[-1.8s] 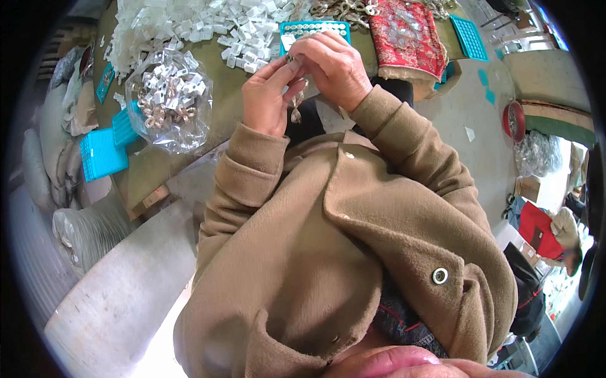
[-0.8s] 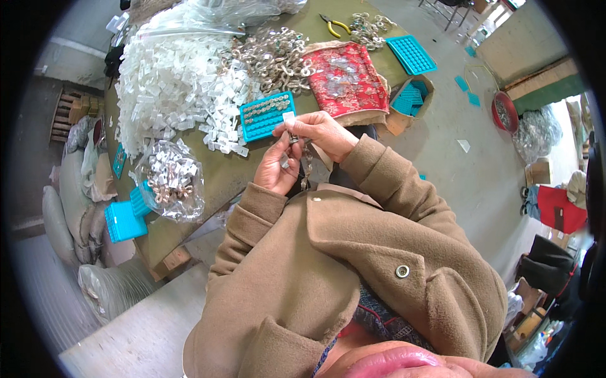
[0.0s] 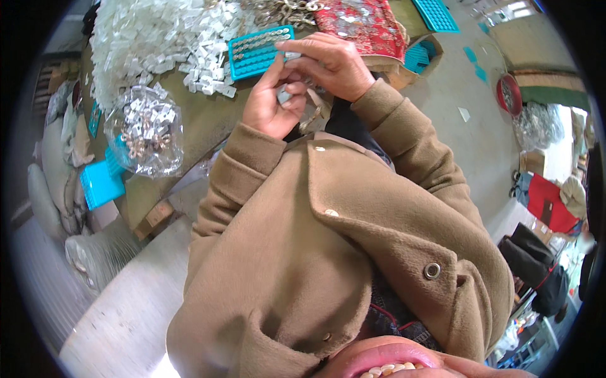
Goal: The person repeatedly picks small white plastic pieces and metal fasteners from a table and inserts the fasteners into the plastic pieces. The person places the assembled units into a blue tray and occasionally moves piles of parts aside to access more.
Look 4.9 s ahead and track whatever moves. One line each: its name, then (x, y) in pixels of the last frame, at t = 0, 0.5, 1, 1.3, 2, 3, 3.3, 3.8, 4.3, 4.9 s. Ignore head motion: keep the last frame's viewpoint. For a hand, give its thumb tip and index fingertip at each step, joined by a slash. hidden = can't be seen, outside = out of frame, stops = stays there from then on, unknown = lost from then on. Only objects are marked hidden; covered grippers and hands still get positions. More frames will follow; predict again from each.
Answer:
small white plastic case with wired LEDs: (292, 58) (310, 83) (311, 78) (313, 80) (310, 85) (263, 68) (256, 73) (245, 77) (240, 80) (252, 80)
left hand: (270, 54)/(295, 57) (308, 84)/(317, 78) (309, 76)/(320, 75) (311, 80)/(322, 78) (308, 84)/(320, 82) (253, 71)/(266, 63) (243, 74)/(260, 69) (237, 80)/(246, 71) (229, 82)/(246, 81) (242, 79)/(251, 82)
right hand: (292, 67)/(279, 47) (361, 49)/(362, 43) (352, 38)/(358, 36) (354, 37)/(359, 34) (353, 38)/(356, 31) (280, 55)/(270, 44) (282, 56)/(273, 51) (263, 68)/(249, 63) (248, 66)/(243, 65) (259, 77)/(256, 74)

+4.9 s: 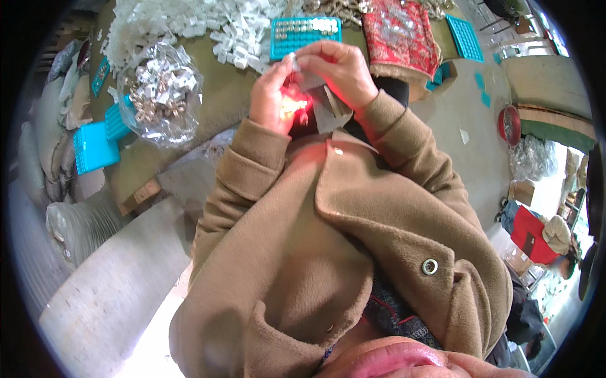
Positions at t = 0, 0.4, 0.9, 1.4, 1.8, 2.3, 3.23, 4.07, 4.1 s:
small white plastic case with wired LEDs: (294, 62) (298, 68) (261, 75) hidden hidden hidden hidden hidden hidden
small metal part with wired LEDs: hidden hidden hidden hidden outside (282, 36) (307, 66) (308, 71) (304, 71)
left hand: (284, 58)/(292, 64) (288, 61)/(293, 67) (261, 49)/(273, 50) (182, 69)/(176, 57) (256, 52)/(268, 46) (258, 26)/(273, 21) (295, 53)/(303, 57) (291, 82)/(291, 76) (286, 81)/(286, 75)
right hand: (303, 61)/(299, 58) (304, 66)/(304, 63) (306, 14)/(300, 10) (304, 1)/outside outside (295, 33)/(281, 28) (324, 49)/(313, 36) (314, 64)/(313, 59) (314, 63)/(313, 59)

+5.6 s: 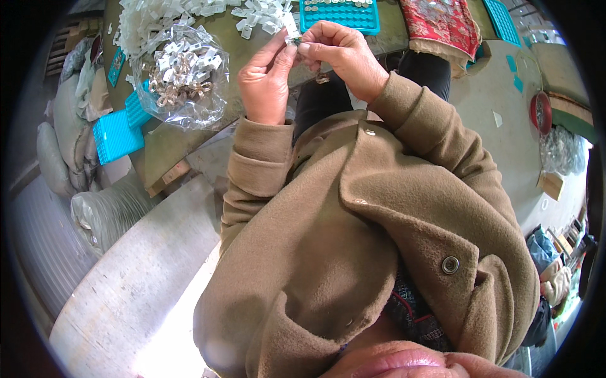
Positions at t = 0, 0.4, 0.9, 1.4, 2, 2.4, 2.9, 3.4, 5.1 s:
small metal part with wired LEDs: (305, 51) (322, 67) (303, 47) (312, 43) (324, 52) (315, 45) (316, 45) (317, 46) (326, 55)
small white hinged plastic case: (291, 28) (300, 30) (288, 39) (305, 35) (305, 38) (297, 29) (301, 24) (305, 23) (312, 32)
left hand: (291, 47)/(286, 30) (299, 44)/(299, 36) (278, 42)/(291, 34) (296, 39)/(305, 37) (308, 45)/(314, 41) (292, 36)/(300, 33) (295, 34)/(303, 30) (302, 37)/(307, 30) (305, 41)/(315, 39)
right hand: (300, 48)/(300, 47) (307, 50)/(306, 46) (318, 46)/(315, 37) (337, 40)/(340, 33) (311, 9)/(311, 7) (313, 9)/(306, 1) (321, 12)/(318, 8) (318, 30)/(313, 26) (337, 13)/(335, 10)

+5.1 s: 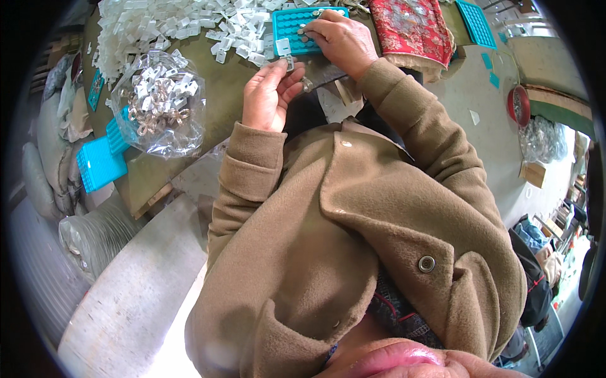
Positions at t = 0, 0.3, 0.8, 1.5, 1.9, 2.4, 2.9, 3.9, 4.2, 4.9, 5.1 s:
small metal part with wired LEDs: (300, 76) (299, 77) (307, 73) (306, 58) (307, 54) (318, 60) (331, 83) (358, 88) (348, 81) (351, 88) (348, 89)
small white hinged plastic case: (285, 53) (285, 55) (292, 50) (306, 47) (311, 43) (317, 45) (322, 56) (362, 64) (359, 59) (362, 65) (361, 68)
left hand: (279, 63)/(288, 60) (279, 64)/(289, 61) (289, 64)/(296, 56) (303, 60)/(306, 51) (306, 62)/(304, 49) (305, 59)/(314, 52) (303, 61)/(313, 55) (361, 64)/(368, 63) (358, 58)/(365, 61) (360, 66)/(370, 69) (360, 68)/(368, 70)
right hand: (310, 32)/(308, 28) (309, 34)/(310, 29) (325, 28)/(316, 23) (318, 53)/(308, 46) (317, 54)/(315, 42) (314, 48)/(312, 52) (324, 51)/(309, 48) (408, 37)/(407, 30) (391, 27)/(390, 23) (398, 36)/(396, 32) (399, 36)/(399, 31)

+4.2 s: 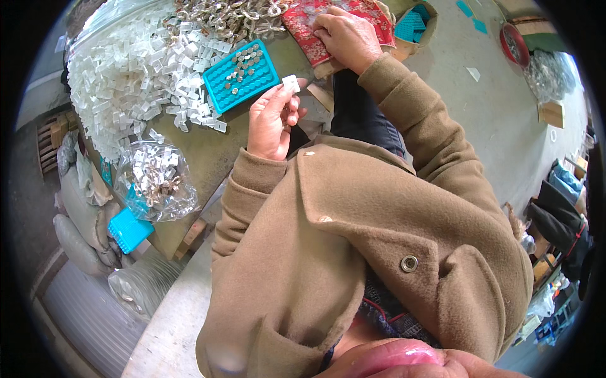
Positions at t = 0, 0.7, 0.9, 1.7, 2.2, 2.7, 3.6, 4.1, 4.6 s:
small metal part with wired LEDs: (289, 112) (293, 118) (291, 120) (294, 122) (284, 122) (288, 118) (298, 95) (316, 88) (327, 80)
small white hinged plastic case: (292, 85) (295, 91) (294, 94) (296, 94) (284, 91) (289, 91) (303, 64) (321, 54) (326, 54)
left hand: (287, 86)/(301, 82) (291, 94)/(306, 89) (292, 96)/(305, 91) (289, 95)/(307, 90) (269, 95)/(293, 86) (277, 94)/(298, 85) (288, 65)/(306, 62) (303, 51)/(320, 56) (311, 49)/(326, 56)
right hand: (318, 29)/(317, 25) (326, 38)/(323, 34) (330, 36)/(330, 30) (334, 32)/(327, 35) (315, 52)/(297, 49) (337, 32)/(338, 24) (333, 41)/(314, 33) (334, 51)/(329, 43) (343, 52)/(345, 47)

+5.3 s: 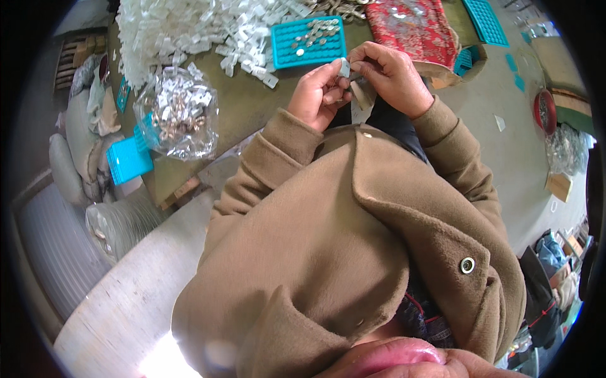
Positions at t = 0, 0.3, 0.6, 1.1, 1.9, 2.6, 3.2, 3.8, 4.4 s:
small white hinged plastic case: (344, 68) (329, 79) (307, 71) hidden hidden (278, 82) (293, 86) (287, 86) (277, 63)
small white hinged plastic case: hidden hidden hidden (241, 63) (233, 66) (283, 66) (299, 72) (293, 73) (280, 47)
small metal part with wired LEDs: hidden hidden hidden hidden hidden hidden hidden outside (284, 18)
left hand: (332, 60)/(341, 69) (323, 72)/(329, 80) (299, 65)/(310, 67) (245, 78)/(245, 66) (247, 70)/(246, 68) (278, 51)/(286, 56) (299, 56)/(303, 60) (291, 56)/(295, 61) (269, 34)/(285, 27)
right hand: (358, 66)/(357, 60) (338, 74)/(337, 70) (336, 54)/(333, 51) outside outside outside outside outside (292, 10)/(290, 9)

